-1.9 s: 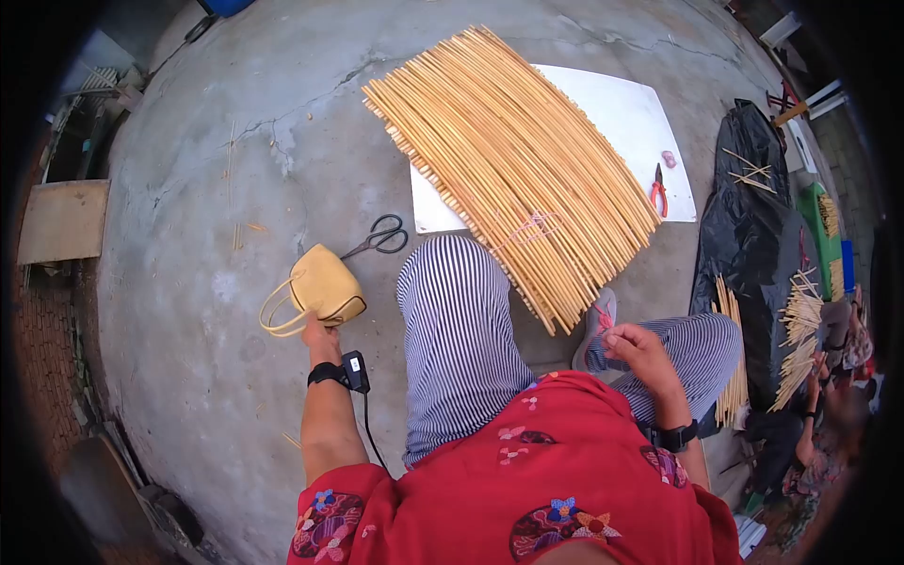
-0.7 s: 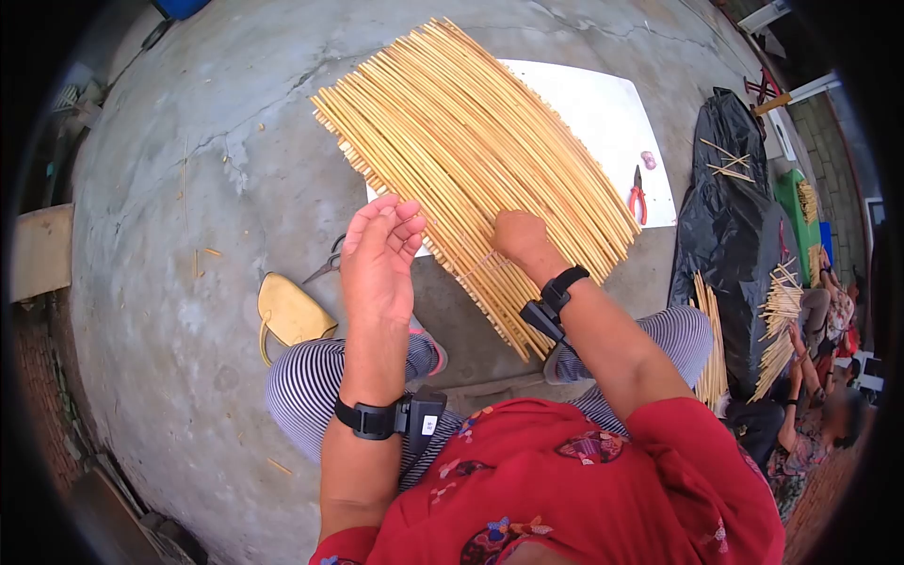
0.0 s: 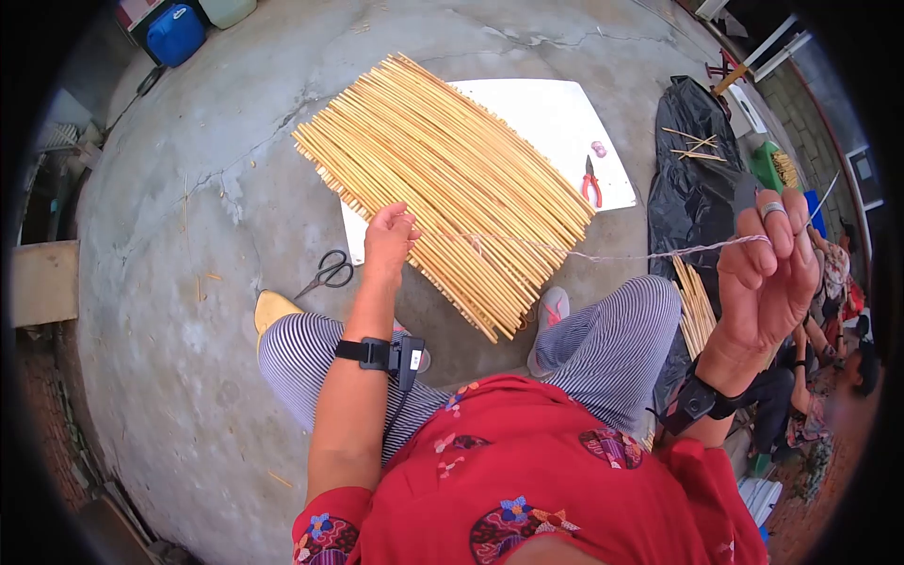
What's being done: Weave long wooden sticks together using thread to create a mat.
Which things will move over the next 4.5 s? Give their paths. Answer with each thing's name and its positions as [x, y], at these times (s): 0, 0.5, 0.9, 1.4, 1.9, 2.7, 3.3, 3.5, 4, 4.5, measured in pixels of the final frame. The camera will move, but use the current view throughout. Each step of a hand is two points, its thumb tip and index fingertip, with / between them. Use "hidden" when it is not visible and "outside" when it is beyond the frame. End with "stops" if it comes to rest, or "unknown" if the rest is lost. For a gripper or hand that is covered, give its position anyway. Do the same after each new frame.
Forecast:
metal needle with pink thread: [734, 242] [772, 137] [760, 104] [604, 55] [448, 223] [432, 232] [430, 233] [430, 233] [435, 227] [443, 219]
left hand: [407, 218]/[408, 208] [420, 243]/[418, 236] [400, 257]/[403, 255] [429, 257]/[430, 256] [432, 254]/[429, 239] [433, 253]/[433, 240] [433, 255]/[434, 247] [429, 254]/[432, 245] [406, 243]/[396, 252] [416, 228]/[428, 223]

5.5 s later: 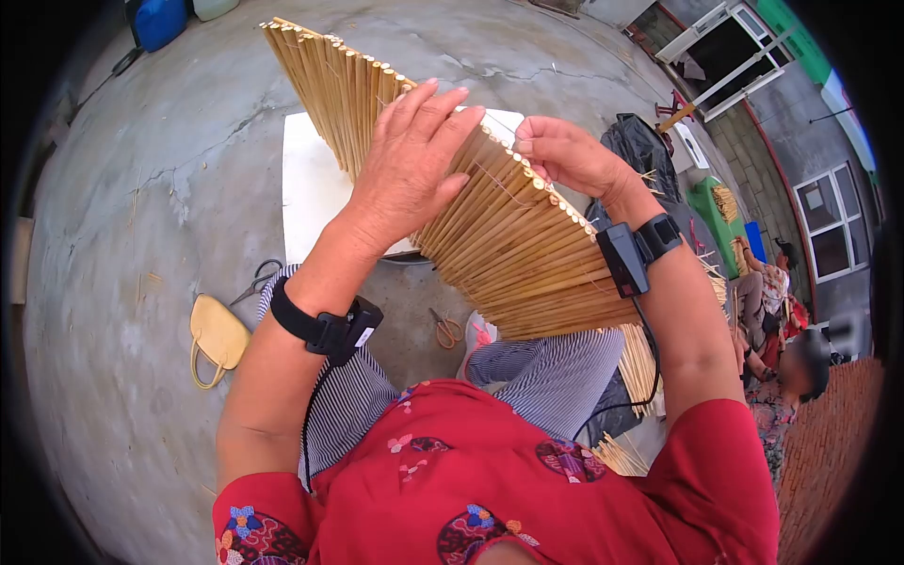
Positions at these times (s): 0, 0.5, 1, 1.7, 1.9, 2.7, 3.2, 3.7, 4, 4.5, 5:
mat of wooden sticks: [466, 212] [385, 237] [359, 301] [366, 312] [366, 312] [366, 312] [366, 312] [366, 312] [366, 312] [366, 312] [354, 278]
metal needle with pink thread: [508, 130] [443, 219] [431, 329] [449, 285] [461, 266] [438, 318] [439, 312] [432, 312] [429, 313] [431, 293] [415, 301]
left hand: [456, 164]/[478, 108] [415, 256]/[413, 255] [360, 352]/[368, 358] [415, 321]/[417, 310] [410, 320]/[409, 316] [416, 318]/[418, 311] [414, 311]/[414, 308] [412, 304]/[414, 300] [409, 306]/[412, 299] [413, 306]/[409, 300] [406, 298]/[404, 287]
right hand: [522, 145]/[521, 149] [456, 237]/[456, 245] [443, 337]/[443, 345] [467, 299]/[453, 300] [475, 275]/[472, 284] [467, 320]/[448, 320] [466, 314]/[462, 321] [464, 314]/[462, 319] [464, 315]/[458, 320] [477, 303]/[476, 302] [449, 291]/[444, 295]

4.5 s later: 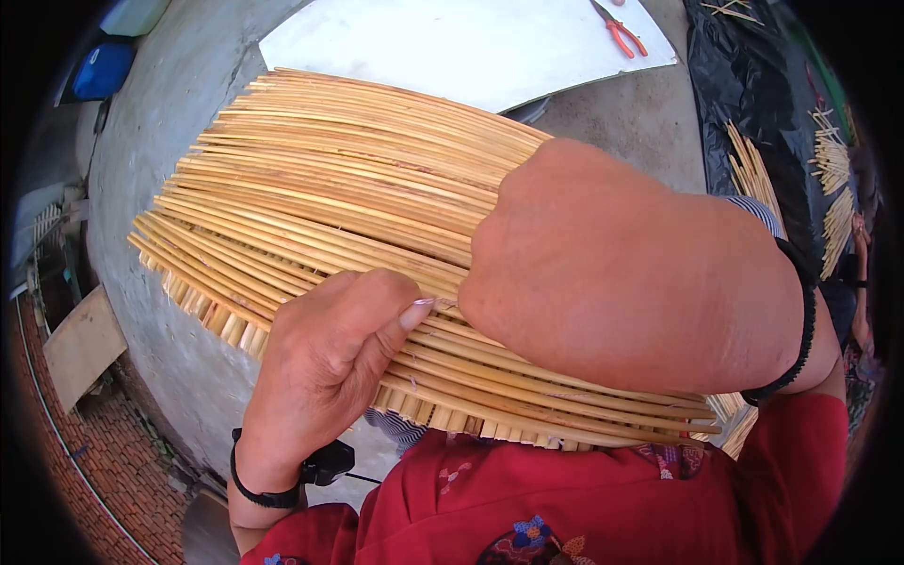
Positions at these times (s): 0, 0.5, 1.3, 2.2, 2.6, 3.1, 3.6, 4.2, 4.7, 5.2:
mat of wooden sticks: [407, 240] [384, 207] [537, 168] [465, 65] [483, 50] [485, 51] [491, 55] [489, 56] [482, 57] [488, 65]
left hand: [422, 315]/[412, 306] [394, 323]/[389, 297] [339, 315]/[263, 274] [396, 211]/[262, 130] [467, 177]/[353, 115] [498, 199]/[394, 131] [514, 203]/[402, 131] unknown
right hand: [539, 302]/[540, 293] [486, 271]/[482, 270] [493, 118]/[456, 134] [510, 26]/[485, 35] [535, 11]/[526, 7] [522, 15]/[544, 12] [506, 26]/[520, 18] [483, 34]/[457, 46] [437, 58]/[376, 72] [442, 64]/[337, 53]

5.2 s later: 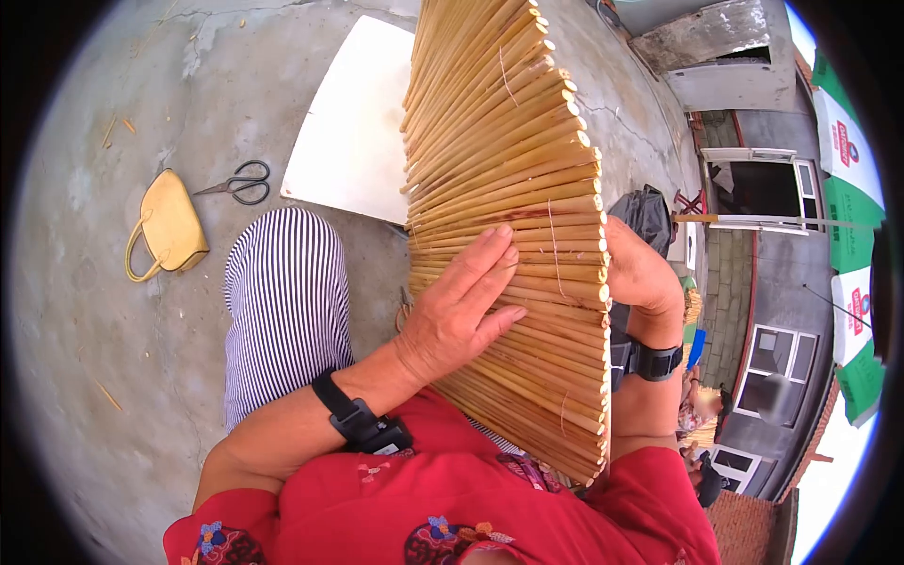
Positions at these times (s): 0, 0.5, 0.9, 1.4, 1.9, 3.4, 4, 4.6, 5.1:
mat of wooden sticks: [508, 226] [527, 248] [534, 257] [579, 278] [465, 248] [410, 237] [427, 249] stops
metal needle with pink thread: hidden hidden hidden hidden hidden [469, 298] [666, 342] [468, 306] [447, 311]
left hand: [510, 312]/[512, 256] [534, 316]/[532, 243] [518, 306]/[501, 242] [465, 248]/[453, 203] [534, 414]/[596, 339] [430, 357]/[438, 315] [435, 347]/[449, 301] [414, 318]/[438, 292] [411, 314]/[433, 281]
right hand: [567, 255]/[548, 206] [602, 325]/[589, 269] [632, 314]/[618, 277] [685, 303]/[677, 288] [456, 345]/[443, 315] [491, 284]/[492, 286] [744, 340]/[723, 323] [478, 321]/[479, 307] [464, 326]/[468, 318]

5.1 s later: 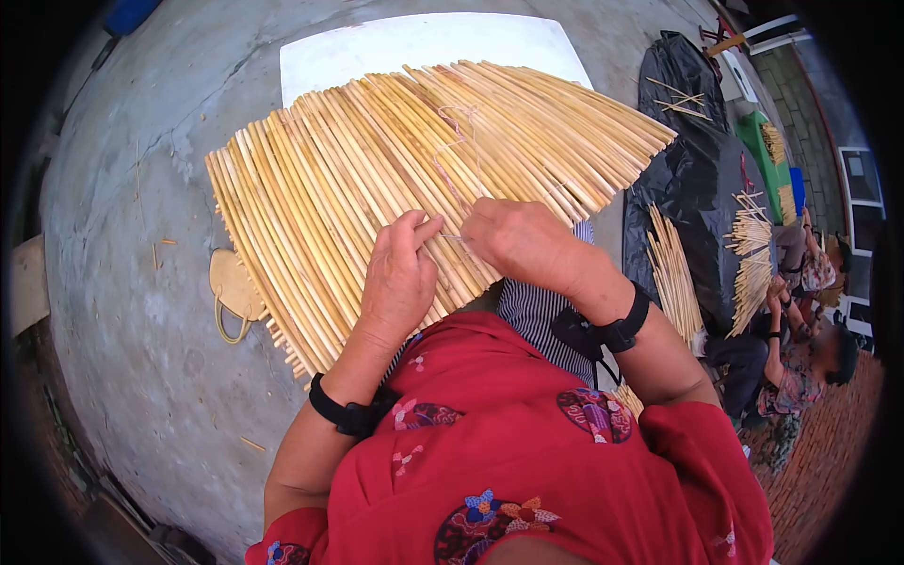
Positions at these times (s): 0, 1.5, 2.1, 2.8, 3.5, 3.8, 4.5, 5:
metal needle with pink thread: [455, 234] [458, 260] [461, 261] [459, 211] [456, 218] [456, 217] [453, 202] [458, 214]
left hand: [419, 254]/[421, 214] [445, 165]/[452, 176] [451, 161]/[456, 176] [436, 150]/[445, 166] stops
right hand: [478, 242]/[481, 232] [479, 262]/[490, 257] [482, 266]/[488, 257] [482, 213]/[480, 205] [485, 213]/[471, 213] [486, 209]/[475, 212] [482, 199]/[462, 198] [479, 209]/[480, 208]

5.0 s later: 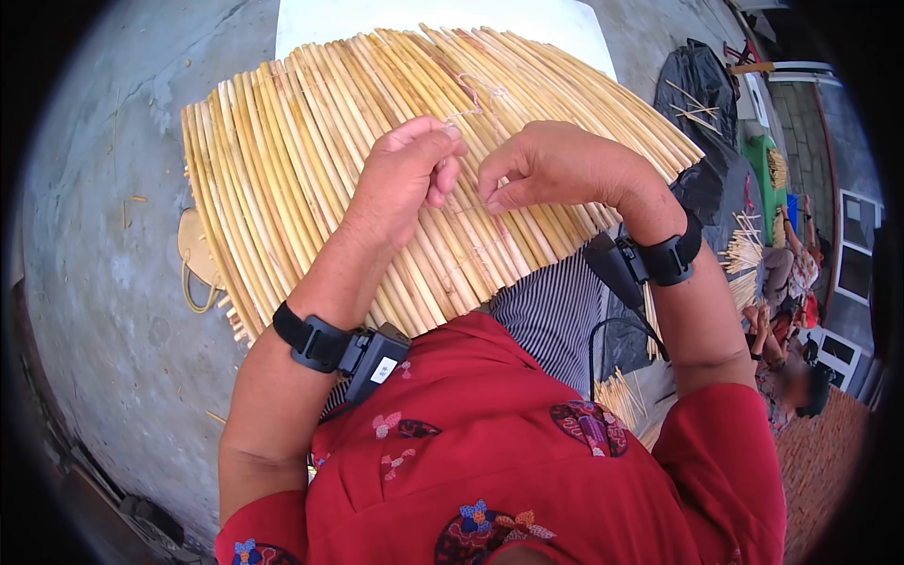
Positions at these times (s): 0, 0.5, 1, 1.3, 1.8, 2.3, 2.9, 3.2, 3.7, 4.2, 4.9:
mat of wooden sticks: [417, 158] [417, 158] [417, 158] [417, 158] [417, 158] [399, 174] [393, 13] outside hidden [486, 7] [534, 67]
metal needle with pink thread: [473, 208] [469, 211] [467, 211] [461, 100] hidden hidden outside hidden hidden hidden hidden
left hand: [457, 127]/[464, 148] [456, 128]/[463, 149] [454, 128]/[462, 148] [447, 130]/[458, 147] [438, 126]/[454, 126] [424, 332]/[433, 269] outside unknown
right hand: [499, 207]/[500, 204] [501, 215]/[485, 204] [502, 209]/[483, 205] [473, 185]/[473, 181] [473, 192]/[478, 192] [485, 184]/[478, 176] outside outside unknown

